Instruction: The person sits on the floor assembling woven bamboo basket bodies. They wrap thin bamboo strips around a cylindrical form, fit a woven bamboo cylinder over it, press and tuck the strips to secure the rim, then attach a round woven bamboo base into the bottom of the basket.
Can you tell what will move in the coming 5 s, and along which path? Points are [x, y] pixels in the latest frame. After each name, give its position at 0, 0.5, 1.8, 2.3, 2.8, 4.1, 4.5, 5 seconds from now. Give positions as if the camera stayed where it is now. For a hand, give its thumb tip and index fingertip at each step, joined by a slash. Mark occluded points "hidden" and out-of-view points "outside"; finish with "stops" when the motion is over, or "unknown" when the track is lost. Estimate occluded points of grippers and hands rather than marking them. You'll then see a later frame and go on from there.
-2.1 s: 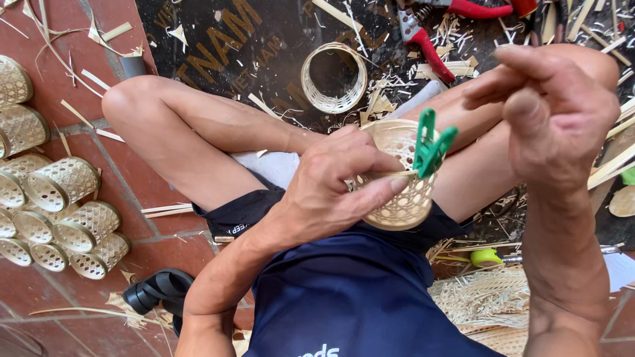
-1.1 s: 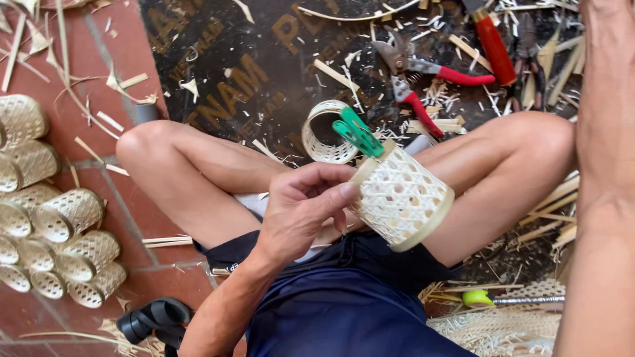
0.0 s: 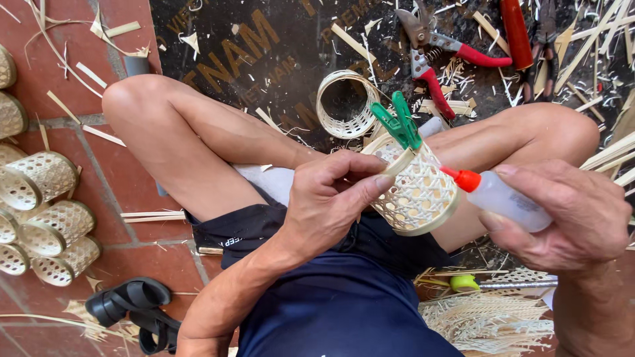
woven bamboo basket with base: [412, 186] [401, 190] [149, 82] [12, 116] [29, 138] stops
green plastic clip: [399, 123] [385, 130] [38, 90] outside [5, 138] stops
glue bottle with red nozzle: [504, 198] [489, 203] hidden hidden outside hidden hidden hidden
open woven bamboo cylinder: [348, 104] [348, 104] [348, 104] [348, 104] [348, 104] [348, 104] [347, 109] [330, 87]
left hand: [385, 181]/[385, 168] [376, 188]/[376, 175] [124, 140]/[117, 123] [26, 108]/[25, 112] [117, 153]/[110, 146] [299, 107]/[298, 95] [326, 98]/[326, 82] [313, 104]/[285, 57]
right hand: [489, 207]/[508, 170] [473, 204]/[491, 170] unknown

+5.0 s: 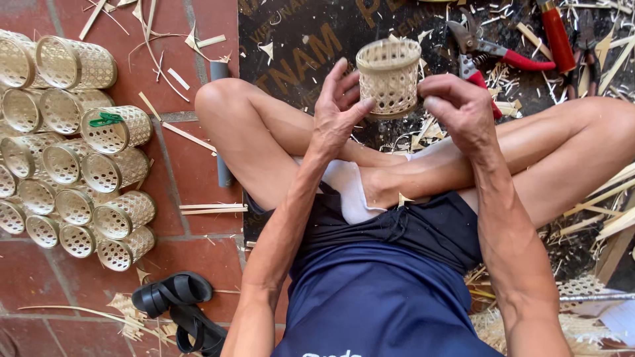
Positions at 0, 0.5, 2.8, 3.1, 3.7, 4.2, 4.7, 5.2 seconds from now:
open woven bamboo cylinder: [389, 77] [383, 83] [379, 93] [379, 93] [379, 92] [380, 88] [377, 89] [370, 89]
left hand: [371, 95]/[346, 55] [355, 90]/[352, 81] [356, 69]/[357, 67] [360, 63]/[359, 66] [361, 60]/[359, 63] [360, 97]/[349, 84] [359, 104]/[348, 84] [347, 88]/[347, 74]
right hand: [427, 98]/[422, 85] [413, 75]/[412, 71] [382, 58]/[388, 60] [379, 57]/[387, 57] [377, 52]/[384, 52] [401, 92]/[409, 81] [400, 93]/[407, 87] [398, 81]/[400, 76]

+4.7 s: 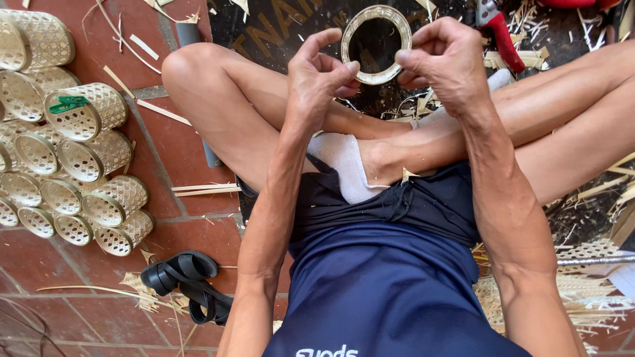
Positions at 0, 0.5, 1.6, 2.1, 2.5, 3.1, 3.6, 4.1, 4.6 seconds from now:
open woven bamboo cylinder: [376, 45] [365, 46] [373, 35] [378, 28] [377, 40] [381, 35] stops
thin bamboo strip: hidden hidden hidden hidden hidden hidden hidden outside [363, 93]
left hand: [356, 64]/[341, 39] [340, 45]/[338, 28] [349, 55]/[340, 54] [349, 66]/[341, 51] [345, 57]/[339, 43] [326, 54]/[324, 42] [325, 54]/[326, 45] [314, 35]/[311, 15] [351, 103]/[337, 73]
right hand: [404, 48]/[413, 39] [402, 32]/[404, 26] [396, 45]/[411, 41] [399, 55]/[419, 42] [403, 47]/[408, 34] [434, 33]/[433, 32] outside outside outside

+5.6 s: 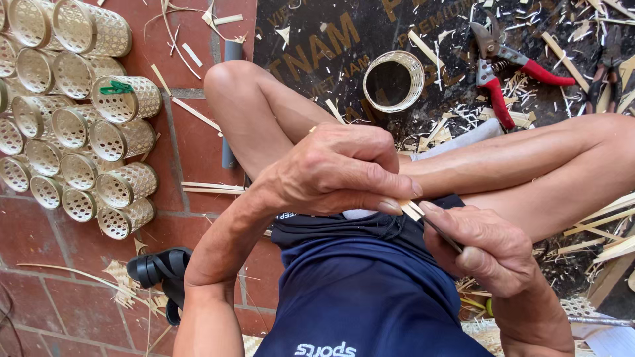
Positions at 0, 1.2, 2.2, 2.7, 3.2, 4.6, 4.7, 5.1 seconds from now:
knife with red wooden handle: [444, 236] [454, 244] [429, 213] [506, 147] [595, 69] [595, 69] [595, 69] hidden
red-handled pruning shears: [498, 66] [498, 66] [498, 66] [498, 66] [498, 66] [431, 193] [432, 195] [429, 199]
thin bamboo strip: [407, 205] [475, 270] [479, 125] [316, 7] outside [321, 110] stops
thin bamboo strip: [409, 212] [503, 312] [505, 166] outside [294, 36] stops
left hand: [393, 213]/[410, 187] [413, 197]/[416, 176] [383, 99]/[392, 85] outside [309, 41]/[318, 37] [386, 141]/[385, 129] stops
right hand: [466, 262]/[431, 209] [455, 274]/[431, 220] [401, 143]/[392, 107] unknown

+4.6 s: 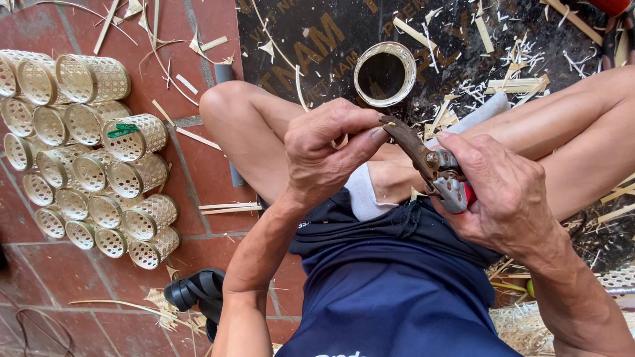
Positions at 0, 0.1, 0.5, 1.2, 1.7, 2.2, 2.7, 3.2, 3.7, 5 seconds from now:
open woven bamboo cylinder: [385, 74] [385, 74] [385, 74] [385, 74] [385, 74] [387, 64] [401, 86] [395, 87] stops
red-handled pruning shears: [443, 178] [444, 180] [443, 185] [480, 34] stops
thin bamboo strip: [310, 111] [308, 110] [313, 109] [376, 102] [436, 114] [483, 113] [507, 112] [501, 131] [479, 138] [416, 76]
left hand: [385, 131]/[381, 119] [384, 132]/[381, 120] [381, 132]/[380, 123] [201, 127]/[224, 134] [266, 98]/[294, 99] [431, 84]/[397, 78] [370, 112]/[368, 100] [386, 126]/[392, 113] [355, 122]/[366, 105] [385, 115]/[384, 117]
right hand: [431, 183]/[443, 130] [434, 185]/[443, 132] [442, 182]/[441, 158] [507, 86]/[478, 71] outside/[604, 102] unknown

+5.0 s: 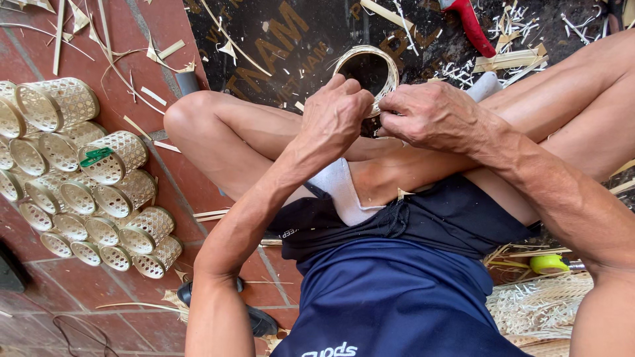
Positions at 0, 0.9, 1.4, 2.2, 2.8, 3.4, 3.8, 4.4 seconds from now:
open woven bamboo cylinder: [366, 79] [356, 78] [356, 77] [350, 55] [340, 115] [348, 180] [345, 188] [342, 193]
thin bamboo strip: [389, 65] [360, 48] [357, 47] [359, 61] [368, 152] [365, 175] [351, 157] [349, 164]
left hand: [362, 109]/[362, 111] [355, 117]/[348, 101] [356, 115]/[350, 98] [347, 124]/[346, 110] [332, 210]/[329, 198] [341, 247]/[348, 217] [350, 234]/[358, 214] [348, 243]/[357, 221]
right hand: [389, 131]/[395, 120] [361, 109]/[365, 99] [363, 105]/[378, 100] [381, 117]/[376, 106] [396, 193]/[382, 175] [410, 239]/[389, 220] [367, 173]/[370, 149] [370, 218]/[359, 199]

